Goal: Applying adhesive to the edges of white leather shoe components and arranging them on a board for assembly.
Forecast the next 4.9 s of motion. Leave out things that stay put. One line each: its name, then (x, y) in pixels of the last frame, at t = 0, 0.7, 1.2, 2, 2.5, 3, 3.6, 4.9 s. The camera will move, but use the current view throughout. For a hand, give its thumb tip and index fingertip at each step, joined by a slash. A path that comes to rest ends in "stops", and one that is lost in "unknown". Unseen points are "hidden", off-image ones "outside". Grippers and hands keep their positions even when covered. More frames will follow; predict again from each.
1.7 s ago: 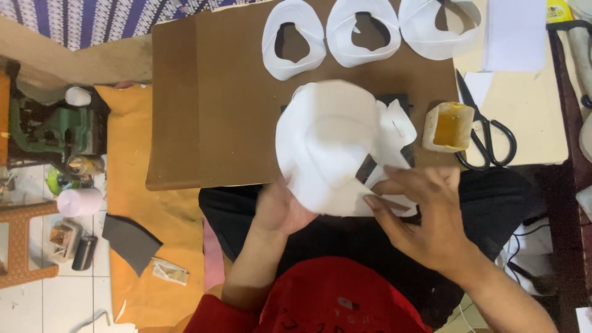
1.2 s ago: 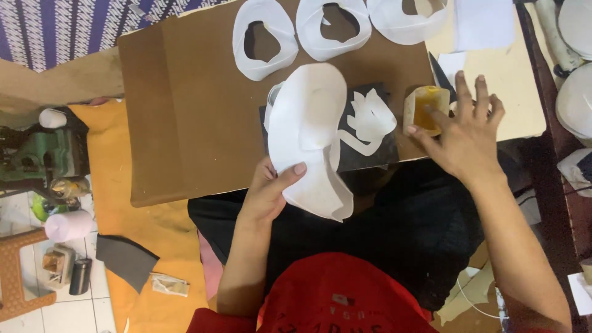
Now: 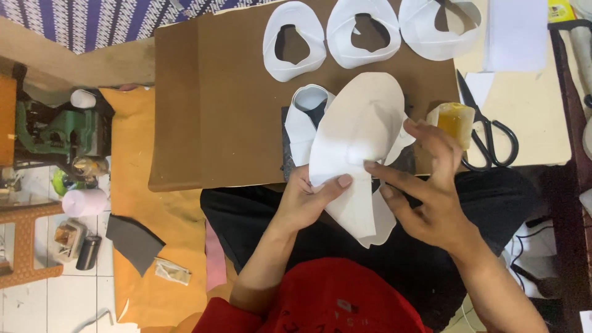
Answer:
white leather shoe upper: (356, 153) (359, 157) (353, 155) (297, 136) (215, 74) (221, 33) (227, 41) (232, 41)
white leather shoe upper: (303, 125) (303, 125) (303, 125) (303, 125) (303, 125) (303, 125) (303, 125) (318, 115)
left hand: (344, 183)/(346, 173) (348, 179)/(351, 169) (336, 163)/(345, 150) (264, 137)/(276, 139) (186, 76)/(193, 76) (196, 44)/(199, 46) (200, 58)/(202, 58) (287, 123)/(286, 121)
right hand: (386, 190)/(370, 171) (401, 187)/(373, 171) (381, 202)/(370, 183) (384, 154)/(391, 96) (258, 65)/(258, 20) (254, 22)/outside (256, 16)/outside (445, 130)/(454, 122)

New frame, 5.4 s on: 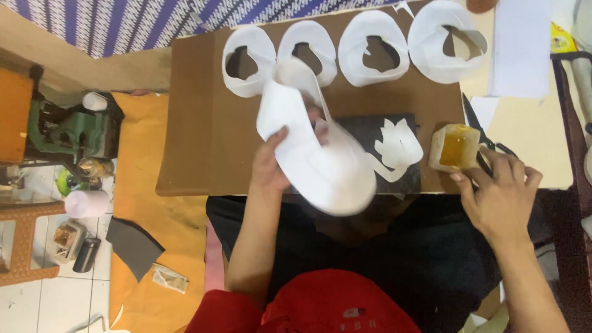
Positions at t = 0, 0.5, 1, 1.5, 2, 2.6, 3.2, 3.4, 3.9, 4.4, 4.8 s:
white leather shoe upper: (313, 143) (350, 193) (355, 209) (354, 206) (352, 205) (361, 180) (357, 186) (360, 195) (357, 198) (349, 179) (344, 164)
left hand: (286, 132)/(304, 105) (339, 178)/(346, 160) (341, 193)/(342, 172) (345, 192)/(348, 174) (334, 171)/(337, 163) (354, 191)/(356, 179) (351, 183)/(353, 181) (351, 181)/(355, 182) (347, 179)/(351, 182) (336, 168)/(350, 161) (315, 181)/(341, 160)
right hand: (456, 172)/(471, 164) (426, 199)/(426, 178) (393, 203)/(379, 180) (400, 194)/(382, 174) (395, 217)/(372, 199) (383, 202)/(392, 175) (376, 203)/(388, 176) (375, 209)/(376, 177) (379, 219)/(373, 192) (376, 191)/(408, 157) (365, 185)/(383, 156)

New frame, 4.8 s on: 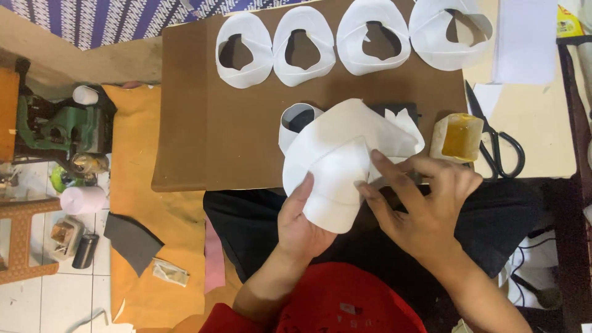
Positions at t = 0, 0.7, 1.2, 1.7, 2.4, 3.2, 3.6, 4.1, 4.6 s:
white leather shoe upper: (338, 162) (330, 169) (332, 150) (333, 147) (337, 148) (345, 155) (351, 155) (354, 166) (353, 173)
left hand: (307, 180)/(335, 157) (294, 172)/(323, 152) (338, 199)/(336, 164) (317, 159)/(326, 139) (325, 166)/(333, 147) (339, 175)/(347, 164) (339, 176)/(349, 161) (346, 192)/(348, 182) (347, 190)/(350, 177)
right hand: (361, 183)/(378, 152) (367, 214)/(368, 192) (376, 191)/(392, 163) (436, 145)/(457, 137) (451, 160)/(470, 163) (372, 204)/(365, 174) (375, 204)/(371, 180) (392, 192)/(372, 174) (400, 204)/(374, 189)

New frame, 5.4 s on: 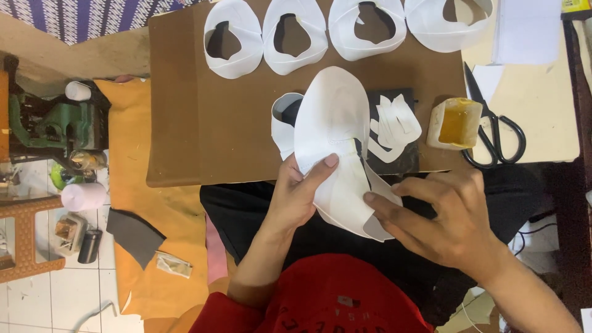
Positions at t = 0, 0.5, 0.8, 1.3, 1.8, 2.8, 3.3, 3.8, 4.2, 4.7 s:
white leather shoe upper: (336, 153) (320, 134) (354, 81) outside outside (404, 1) stops
white leather shoe upper: (284, 125) (284, 125) (284, 125) (284, 125) (284, 125) (310, 148) (319, 188) (345, 202) stops
left hand: (330, 163)/(337, 147) (298, 134)/(308, 122) (314, 77)/(325, 82) outside outside (291, 143)/(281, 140) (286, 137)/(316, 120) (330, 177)/(336, 157) (332, 183)/(341, 165) (335, 180)/(342, 160)
right hand: (380, 208)/(373, 197) (421, 166)/(432, 103) (408, 99)/(405, 68) outside outside (445, 135)/(454, 133) (463, 153)/(478, 152) (393, 198)/(384, 171) (389, 187)/(375, 166) (396, 188)/(375, 166)

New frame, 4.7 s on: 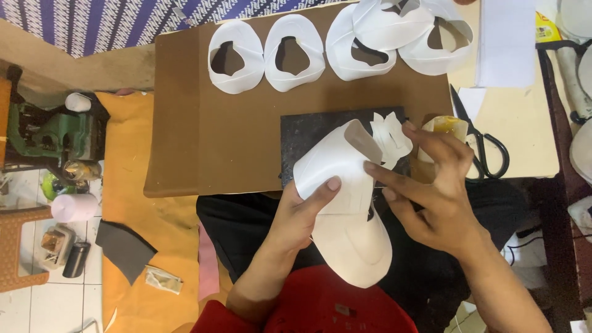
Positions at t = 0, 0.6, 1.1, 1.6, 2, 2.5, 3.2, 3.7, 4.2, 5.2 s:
white leather shoe upper: (344, 201) (344, 200) (349, 188) (349, 189) (343, 194) (337, 168) (331, 173) (325, 153) (320, 155) (326, 136)
left hand: (331, 184)/(338, 167) (323, 168)/(330, 157) (341, 189)/(343, 174) (336, 179)/(340, 173) (317, 160)/(331, 157) (308, 173)/(334, 161) (291, 161)/(322, 153) (323, 181)/(332, 151) (318, 179)/(329, 152) (318, 163)/(322, 146)
right hand: (389, 192)/(368, 171) (386, 213)/(364, 196) (367, 194)/(374, 161) (366, 196)/(359, 175) (365, 197)/(376, 162) (360, 173)/(373, 146) (364, 203)/(375, 176) (358, 179)/(364, 150) (355, 188)/(351, 170) (425, 151)/(441, 148)

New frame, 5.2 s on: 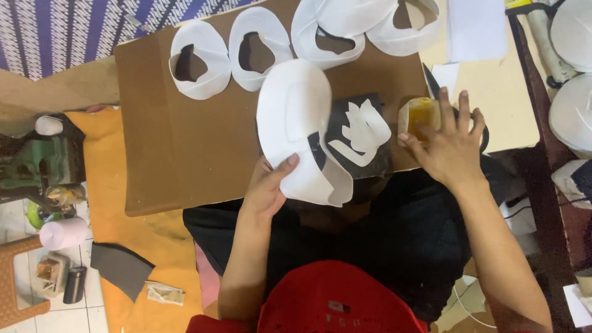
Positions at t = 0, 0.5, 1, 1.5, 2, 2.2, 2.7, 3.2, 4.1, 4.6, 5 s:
white leather shoe upper: (298, 132) (300, 135) (315, 149) (318, 166) (321, 160) (315, 163) (303, 156) (256, 38) (279, 26) (270, 20) (270, 20)
left hand: (292, 161)/(296, 143) (296, 167)/(301, 153) (312, 185)/(314, 169) (316, 193)/(319, 181) (313, 179)/(318, 174) (308, 171)/(314, 164) (274, 158)/(284, 144) (192, 27)/(219, 27) (241, 12)/(244, 18) (293, 117)/(292, 110) (409, 152)/(403, 97)
right hand: (403, 136)/(420, 130) (412, 142)/(426, 135) (371, 193)/(364, 174) (363, 181)/(341, 170) (350, 199)/(336, 186) (346, 198)/(338, 187) (373, 180)/(393, 134) (297, 20)/outside outside (404, 92)/(423, 60) (439, 137)/(442, 109)

